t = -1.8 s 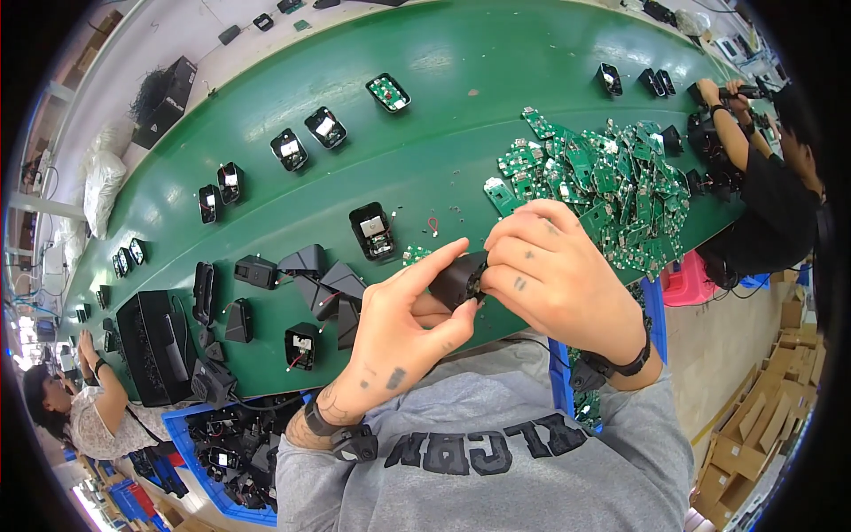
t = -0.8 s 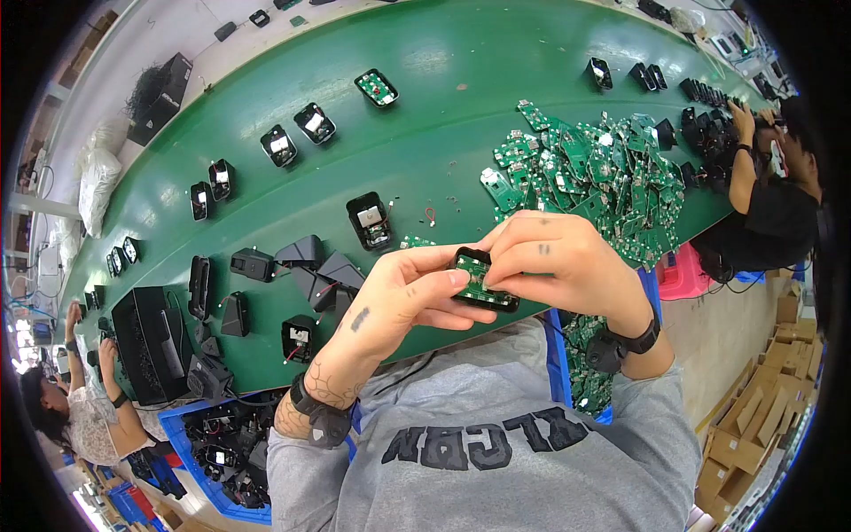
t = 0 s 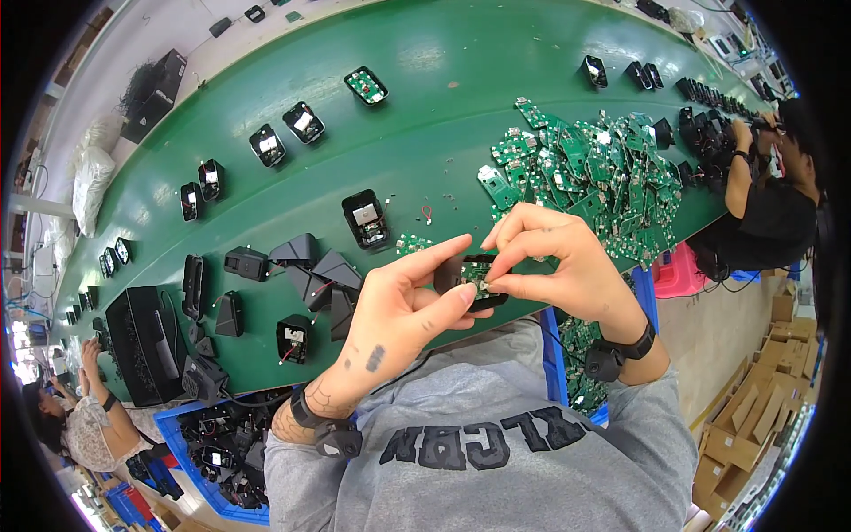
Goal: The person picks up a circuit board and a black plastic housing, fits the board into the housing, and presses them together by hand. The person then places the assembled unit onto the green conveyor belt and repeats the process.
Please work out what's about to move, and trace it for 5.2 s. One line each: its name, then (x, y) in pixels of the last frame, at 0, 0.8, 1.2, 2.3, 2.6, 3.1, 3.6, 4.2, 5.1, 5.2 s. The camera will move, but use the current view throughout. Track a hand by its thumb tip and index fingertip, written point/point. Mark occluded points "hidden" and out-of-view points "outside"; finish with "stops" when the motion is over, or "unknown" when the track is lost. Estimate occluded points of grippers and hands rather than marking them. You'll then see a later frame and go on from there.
black housing with circuit board: (471, 281) (500, 271) (491, 266) (422, 100) (382, 100) stops
black plastic housing: (190, 201) (190, 201) (190, 201) (190, 201) (190, 201) (179, 210) (192, 230) (414, 280) (406, 281) (406, 282)
green circuit board: (495, 185) (495, 185) (495, 185) (496, 178) (502, 197) (458, 226) (459, 261) (450, 294) (426, 287) (425, 286)
left hand: (470, 287)/(465, 240) (459, 279)/(462, 230) (460, 302)/(437, 221) (406, 107)/(411, 98) (352, 82)/(348, 49) (176, 207)/(178, 191) (195, 240)/(195, 199) (411, 289)/(406, 235) (410, 299)/(405, 239) (410, 300)/(405, 239)
right hand: (501, 292)/(499, 278) (502, 287)/(507, 266) (495, 275)/(506, 260) (500, 180)/(506, 166) (511, 205)/(505, 184) (481, 227)/(473, 207) (472, 265)/(453, 234) (456, 258)/(464, 245) (433, 253)/(442, 248) (432, 253)/(441, 249)

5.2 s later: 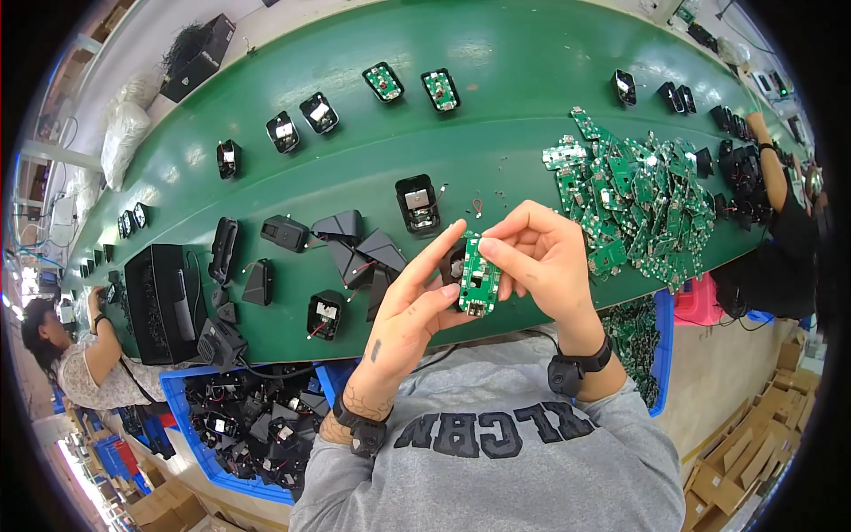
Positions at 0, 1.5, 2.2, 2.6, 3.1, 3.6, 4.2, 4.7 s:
black plastic housing: (455, 270) (489, 270) (519, 268) (534, 259) (529, 260) (507, 226) (504, 246) (497, 241)
green circuit board: (479, 275) (489, 271) (510, 272) (521, 261) (532, 258) (504, 224) (503, 240) (502, 244)
left hand: (455, 289)/(455, 228) (488, 300)/(474, 214) (503, 288)/(495, 216) (510, 274)/(515, 217) (535, 280)/(536, 216) (518, 246)/(498, 190) (515, 256)/(508, 211) (496, 259)/(483, 221)
right hand: (484, 245)/(493, 242) (492, 279)/(486, 228) (517, 284)/(513, 232) (526, 277)/(526, 221) (539, 267)/(532, 197) (527, 240)/(527, 189) (528, 249)/(518, 241) (523, 265)/(528, 262)

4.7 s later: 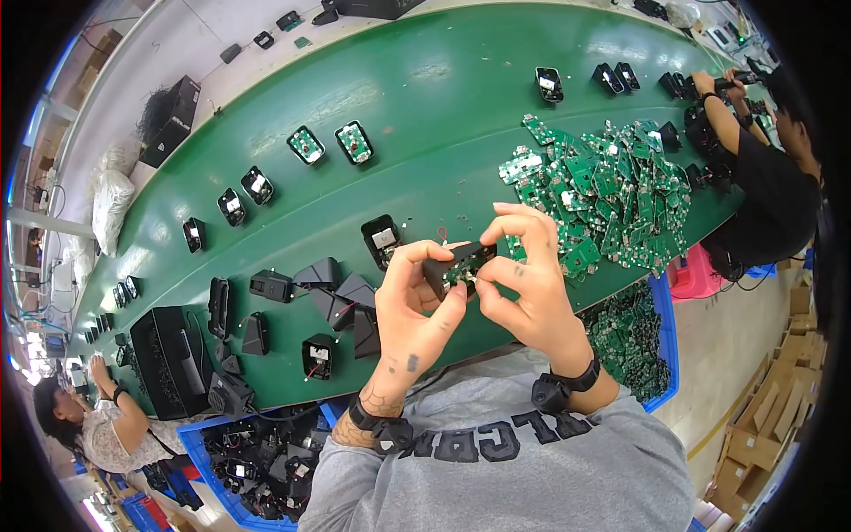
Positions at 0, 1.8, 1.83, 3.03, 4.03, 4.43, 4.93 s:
black plastic housing: (459, 269) (475, 308) (472, 307) (468, 330) (451, 268) (385, 148) (355, 143)
green circuit board: (463, 271) (473, 306) (471, 305) (468, 329) (454, 268) (381, 151) hidden
left hand: (460, 286)/(442, 253) (463, 305)/(458, 278) (452, 301)/(462, 279) (452, 315)/(464, 306) (450, 282)/(429, 255) (382, 160)/(377, 136) (358, 133)/(357, 113)
right hand: (488, 287)/(492, 284) (501, 303)/(500, 277) (504, 318)/(499, 297) (516, 323)/(492, 322) (474, 281)/(474, 268) (487, 256)/(475, 244) (511, 161)/(504, 149)

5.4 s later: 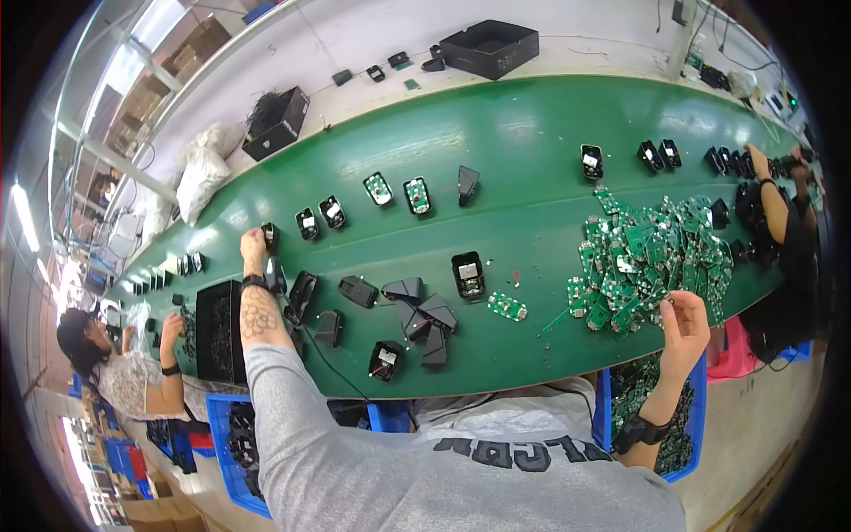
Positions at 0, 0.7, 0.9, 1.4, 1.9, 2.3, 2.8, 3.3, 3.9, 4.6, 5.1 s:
black plastic housing: (270, 237) (471, 304) (488, 314) (491, 317) (511, 326) (519, 321) (517, 303) (522, 322) (521, 322) (522, 337) (523, 315)
green circuit board: (669, 301) (528, 318) (529, 313) (513, 324) (507, 320) (514, 319) (517, 302) (518, 318) (529, 323) (522, 333) (526, 313)
left hand: (283, 220)/(279, 218) (473, 302)/(472, 269) (493, 313)/(491, 279) (500, 318)/(495, 280) (513, 346)/(503, 276) (517, 342)/(504, 273) (530, 325)/(514, 272) (519, 325)/(513, 295) (525, 333)/(522, 301) (509, 332)/(527, 323) (519, 322)/(521, 297)
right hand: (667, 309)/(674, 299) (544, 297)/(544, 290) (541, 292)/(540, 288) (528, 310)/(530, 301) (520, 313)/(517, 302) (516, 327)/(514, 285) (526, 321)/(534, 304) (545, 328)/(545, 331) (541, 335)/(541, 332) (551, 351)/(535, 339) (544, 331)/(547, 325)

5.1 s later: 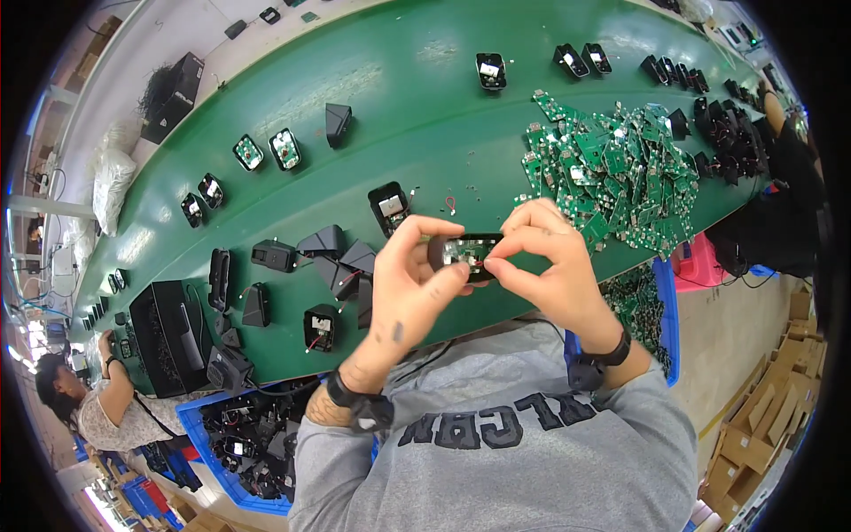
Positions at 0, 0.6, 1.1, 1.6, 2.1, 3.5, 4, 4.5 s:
black plastic housing: (465, 257) (444, 213) (378, 99) (344, 104) stops
black plastic housing: (193, 210) (193, 210) (193, 210) (193, 210) (193, 210) (427, 250) (431, 256) (438, 261)
green circuit board: (469, 255) (447, 211) (380, 99) (343, 102) stops
green circuit board: (547, 106) (547, 106) (543, 102) (560, 89) (508, 215) (470, 281) (468, 267) (478, 262)
left hand: (462, 266)/(457, 233) (439, 226)/(424, 201) (363, 106)/(362, 79) (192, 149)/(180, 138) (186, 214)/(180, 210) (441, 254)/(423, 206) (450, 261)/(435, 216) (447, 267)/(437, 218)
right hand: (495, 271)/(498, 264) (481, 265)/(457, 231) (557, 111)/(557, 99) (557, 106)/(552, 90) (532, 211)/(501, 184) (485, 261)/(491, 244) (489, 238)/(493, 226) (499, 229)/(500, 220)

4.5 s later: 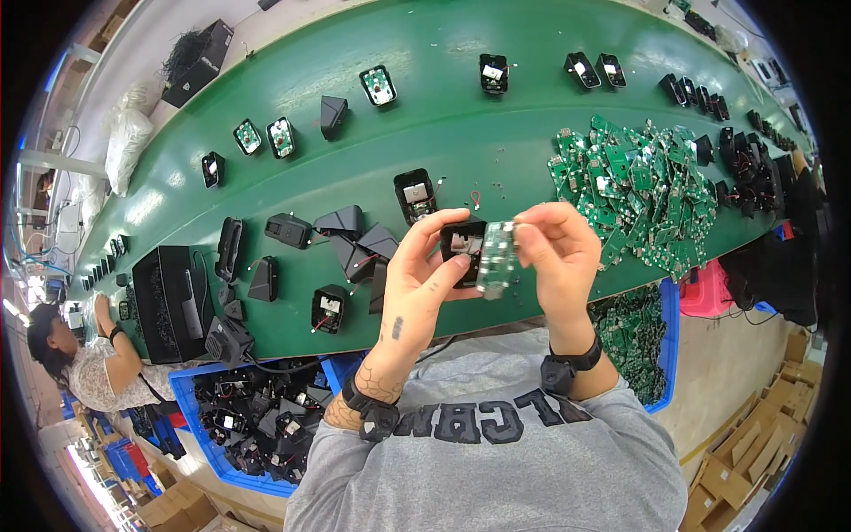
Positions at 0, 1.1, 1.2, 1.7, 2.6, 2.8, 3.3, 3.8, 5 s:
black plastic housing: (463, 253) (477, 257) (482, 263) (492, 259) (506, 256) (514, 247) (530, 244) (503, 255) (491, 254)
green circuit board: (497, 259) (480, 259) (481, 261) (491, 257) (500, 256) (509, 259) (525, 243) (499, 254) (506, 254)
left hand: (464, 260)/(460, 209) (487, 283)/(466, 207) (494, 286)/(468, 206) (488, 277)/(469, 202) (493, 272)/(494, 214) (471, 265)/(485, 249) (380, 217)/(363, 194) (481, 260)/(473, 213) (488, 272)/(462, 235)
right hand: (522, 229)/(524, 220) (498, 242)/(504, 231) (505, 237)/(511, 231) (505, 241)/(509, 200) (504, 253)/(500, 218) (510, 248)/(508, 213) (528, 233)/(522, 201) (511, 284)/(511, 257) (513, 276)/(518, 270)

